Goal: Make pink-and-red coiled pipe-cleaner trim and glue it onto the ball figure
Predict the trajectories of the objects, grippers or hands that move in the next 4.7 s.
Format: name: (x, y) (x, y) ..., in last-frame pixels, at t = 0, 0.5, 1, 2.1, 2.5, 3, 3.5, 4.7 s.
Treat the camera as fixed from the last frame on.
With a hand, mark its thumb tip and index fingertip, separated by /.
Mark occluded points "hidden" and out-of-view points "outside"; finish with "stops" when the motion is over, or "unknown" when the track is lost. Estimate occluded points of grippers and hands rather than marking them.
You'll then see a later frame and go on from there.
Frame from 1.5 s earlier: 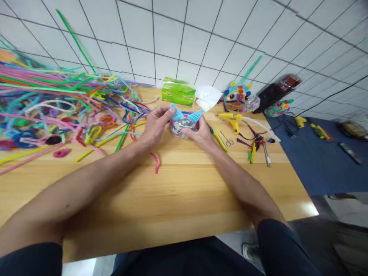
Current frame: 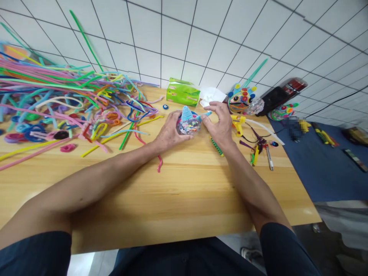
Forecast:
multicolored ball figure with blue ears: (189, 123) (190, 126) (187, 121) (187, 120) (187, 121) (196, 115) (179, 112) (189, 125)
left hand: (191, 138)/(185, 113) (192, 141)/(190, 116) (193, 133)/(184, 113) (191, 129)/(183, 113) (172, 106)/(172, 116) (176, 115)/(169, 111) (187, 124)/(173, 108) (193, 140)/(188, 119)
right hand: (202, 116)/(203, 110) (200, 120)/(198, 122) (205, 112)/(205, 112) (190, 128)/(192, 112) (186, 129)/(194, 117) (198, 120)/(203, 111) (207, 125)/(205, 120) (195, 135)/(199, 123)

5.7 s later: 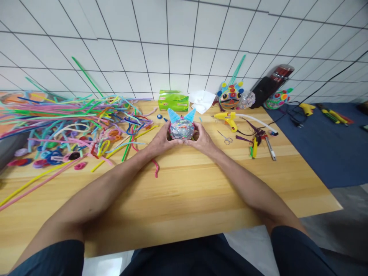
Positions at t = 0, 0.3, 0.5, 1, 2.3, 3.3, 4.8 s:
left hand: (184, 142)/(178, 123) (185, 142)/(178, 122) (185, 143)/(179, 124) (187, 142)/(181, 121) (181, 117)/(177, 120) (178, 112)/(172, 122) (187, 138)/(178, 123)
right hand: (181, 142)/(189, 123) (182, 143)/(189, 123) (184, 143)/(188, 123) (189, 135)/(194, 118) (181, 140)/(190, 120) stops

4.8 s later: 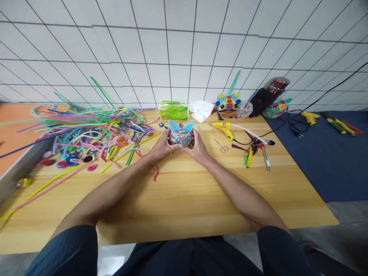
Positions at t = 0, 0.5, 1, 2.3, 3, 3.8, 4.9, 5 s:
left hand: (184, 146)/(177, 132) (183, 147)/(176, 128) (182, 144)/(174, 131) (182, 144)/(175, 129) (183, 146)/(175, 128) (182, 145)/(177, 129) (196, 194)/(194, 197) (197, 196)/(195, 199)
right hand: (178, 147)/(190, 126) (179, 148)/(189, 128) (180, 147)/(188, 129) (179, 146)/(188, 129) (179, 146)/(188, 129) (178, 145)/(187, 130) (203, 134)/(202, 131) (197, 146)/(196, 144)

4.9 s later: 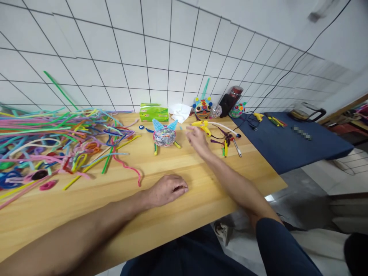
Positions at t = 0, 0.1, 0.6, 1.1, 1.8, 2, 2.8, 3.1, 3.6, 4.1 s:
left hand: (187, 188)/(186, 192) (188, 189)/(186, 194) (188, 189)/(186, 193) (188, 189)/(186, 193) (188, 190)/(187, 193) (188, 191)/(187, 193) (188, 190)/(187, 193) (188, 189)/(187, 194) (165, 145)/(151, 127) (168, 143)/(158, 132)
right hand: (186, 132)/(185, 129) (181, 143)/(180, 142) (176, 153)/(174, 152) (175, 155)/(172, 156) (174, 157)/(172, 157) (175, 156)/(172, 157) (174, 158)/(171, 158) (174, 157)/(172, 157) (175, 141)/(180, 133) (169, 142)/(171, 132)

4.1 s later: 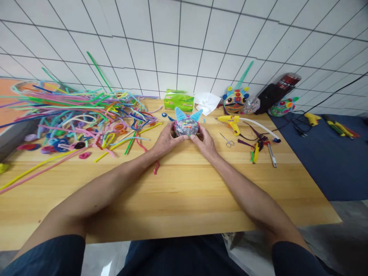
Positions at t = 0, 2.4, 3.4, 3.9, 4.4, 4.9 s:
small light-blue pipe-cleaner scrap: (205, 120) hidden outside hidden hidden hidden
left hand: (189, 136)/(180, 122) (177, 121)/(169, 109) outside (144, 88)/(141, 87) (158, 119)/(161, 119) unknown

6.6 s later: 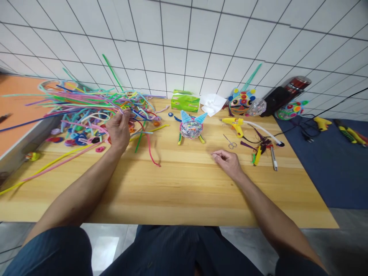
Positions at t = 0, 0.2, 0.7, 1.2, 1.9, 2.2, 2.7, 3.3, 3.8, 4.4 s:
red pipe cleaner: (150, 152) (150, 152) (150, 152) (150, 152) (152, 145) (166, 154) (177, 162) (168, 152) (153, 147) (153, 147)
tangled bunch of colored pipe cleaners: (132, 117) (124, 114) (131, 116) (136, 118) (132, 118) (127, 115) stops
left hand: (126, 112)/(132, 113) (108, 105)/(116, 106) unknown
right hand: (212, 155)/(211, 157) (213, 155)/(211, 157) (213, 155)/(211, 156) (160, 156)/(162, 141) (175, 153)/(174, 156) (178, 160)/(176, 162) (192, 165)/(188, 168) (189, 168)/(185, 159) (189, 165)/(185, 162) (189, 164)/(186, 164)

